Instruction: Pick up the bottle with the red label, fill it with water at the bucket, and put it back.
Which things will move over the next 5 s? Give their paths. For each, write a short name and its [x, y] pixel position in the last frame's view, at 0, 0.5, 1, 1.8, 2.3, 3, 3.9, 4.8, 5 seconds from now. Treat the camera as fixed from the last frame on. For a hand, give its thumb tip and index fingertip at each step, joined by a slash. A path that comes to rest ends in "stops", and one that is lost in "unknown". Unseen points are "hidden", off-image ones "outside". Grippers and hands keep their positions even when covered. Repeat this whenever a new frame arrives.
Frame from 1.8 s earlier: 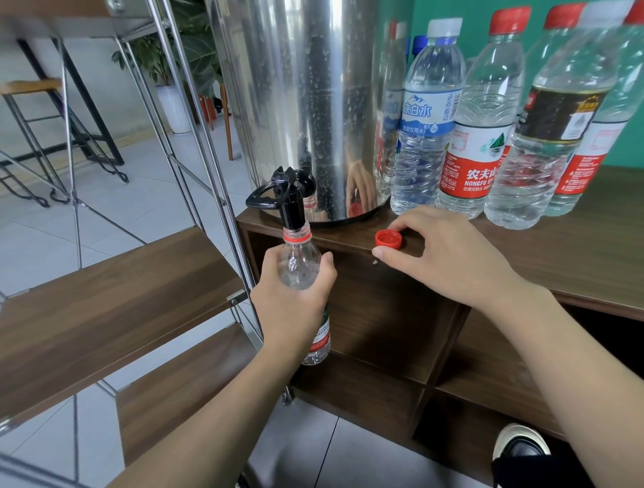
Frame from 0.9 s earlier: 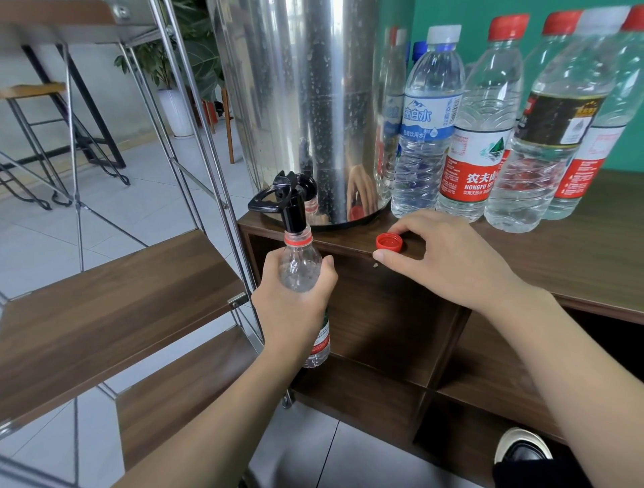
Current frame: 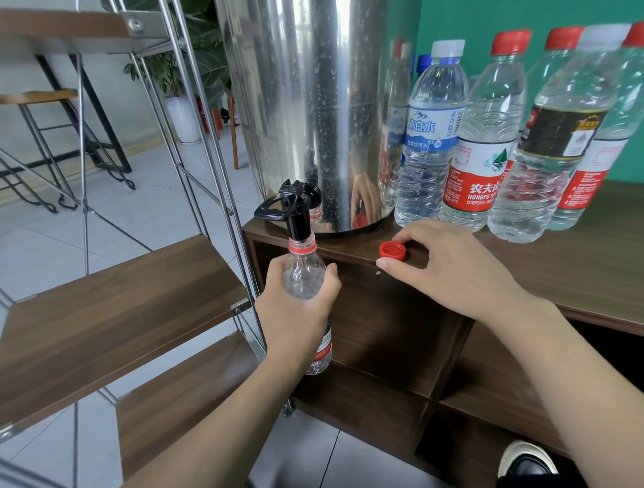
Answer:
clear bottle with red label: [310, 307] [311, 307] [311, 308] [309, 308] [308, 307] [308, 306] [307, 305] [310, 318] [316, 325]
red bottle cap: [392, 252] [392, 252] [392, 252] hidden hidden hidden hidden [384, 247] [363, 252]
black tap lever: [273, 208] [273, 208] [273, 208] [273, 208] [275, 206] [278, 205] [275, 182] [288, 165] [288, 165]
left hand: [332, 264]/[309, 259] [334, 263]/[310, 260] [333, 264]/[311, 261] [335, 264]/[310, 258] [334, 263]/[309, 257] [335, 265]/[309, 256] [334, 263]/[310, 255] [334, 273]/[313, 269] [343, 284]/[319, 276]
right hand: [382, 259]/[391, 246] [382, 259]/[391, 246] [382, 260]/[390, 248] [314, 231]/[324, 205] [278, 219]/[282, 197] [279, 211]/[280, 198] [279, 174]/[287, 179] [368, 262]/[373, 236] [352, 271]/[347, 236]

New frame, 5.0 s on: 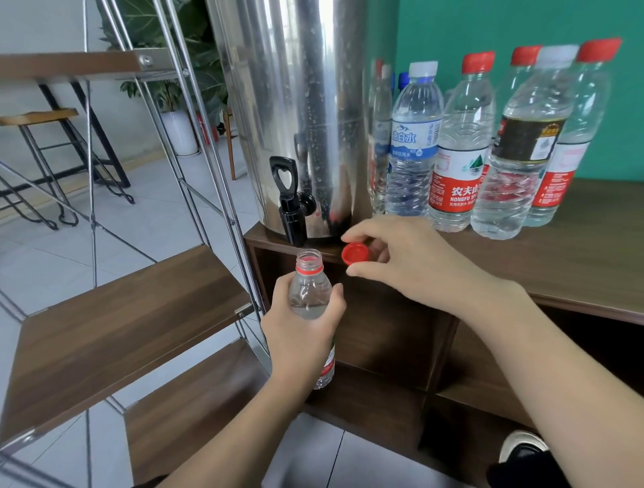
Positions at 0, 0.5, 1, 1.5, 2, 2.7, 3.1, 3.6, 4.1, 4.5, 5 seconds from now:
clear bottle with red label: [315, 322] [341, 342] [364, 354] [397, 369] [472, 323] outside [631, 177] [587, 159] stops
red bottle cap: [355, 254] [362, 280] [395, 297] [443, 311] [509, 229] outside outside [642, 51] outside stops
left hand: [339, 284]/[316, 277] [380, 317]/[357, 298] [408, 336]/[381, 311] [438, 350]/[411, 321] [510, 277]/[477, 265] outside [522, 248]/[495, 240] [504, 258]/[477, 252] [551, 268]/[517, 265] [570, 277]/[546, 270] [586, 277]/[564, 249]
right hand: [346, 271]/[340, 239] [356, 297]/[341, 269] [377, 310]/[371, 284] [402, 307]/[449, 311] [554, 245]/[560, 270] [630, 289]/[629, 271] [579, 280]/[583, 244] [552, 241]/[565, 233] outside outside outside

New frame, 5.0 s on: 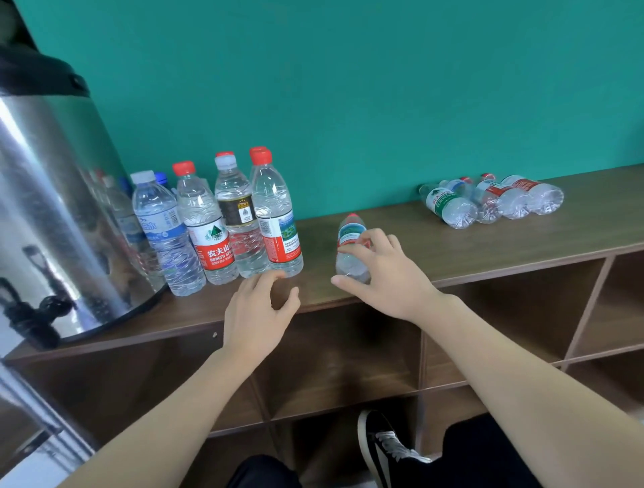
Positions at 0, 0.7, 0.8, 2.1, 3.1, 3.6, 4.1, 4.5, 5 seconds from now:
black tap lever: [7, 293] [7, 293] [7, 293] [7, 293] [7, 293] [7, 293] [7, 291] [17, 327] [26, 325]
clear bottle with red label: [353, 249] [327, 265] [313, 278] [108, 417] [109, 434] [105, 407] [103, 405] [103, 403] [102, 400]
red bottle cap: [353, 218] [359, 235] [355, 242] [140, 322] [154, 309] [149, 315] stops
left hand: [294, 289]/[283, 275] [320, 299]/[304, 259] [303, 315]/[287, 274] [121, 425]/[121, 393] [121, 436]/[118, 407] [123, 395]/[80, 387] [118, 386]/[77, 379] [120, 384]/[83, 378] [120, 380]/[84, 374]
right hand: [335, 278]/[341, 250] [362, 248]/[374, 235] [353, 240]/[368, 229] [103, 332]/[133, 331] [143, 321]/[143, 305] [64, 304]/[70, 289] outside [13, 338]/[13, 316] [129, 312]/[148, 309]

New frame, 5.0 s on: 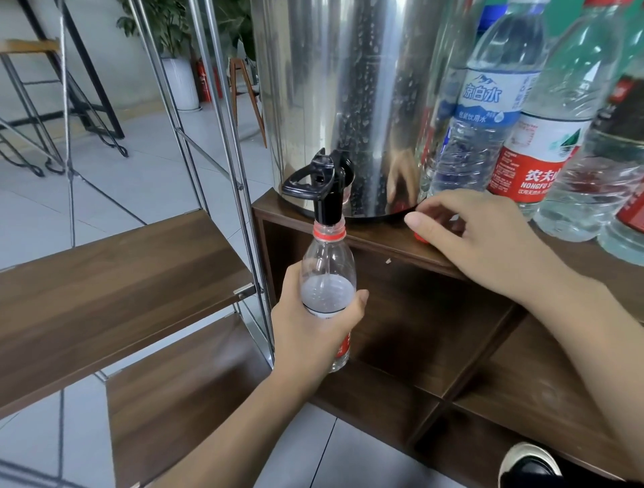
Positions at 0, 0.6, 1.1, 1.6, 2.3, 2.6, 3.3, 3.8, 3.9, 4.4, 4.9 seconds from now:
right hand: [412, 217]/[413, 219] [405, 235]/[411, 224] [405, 231]/[409, 224] stops

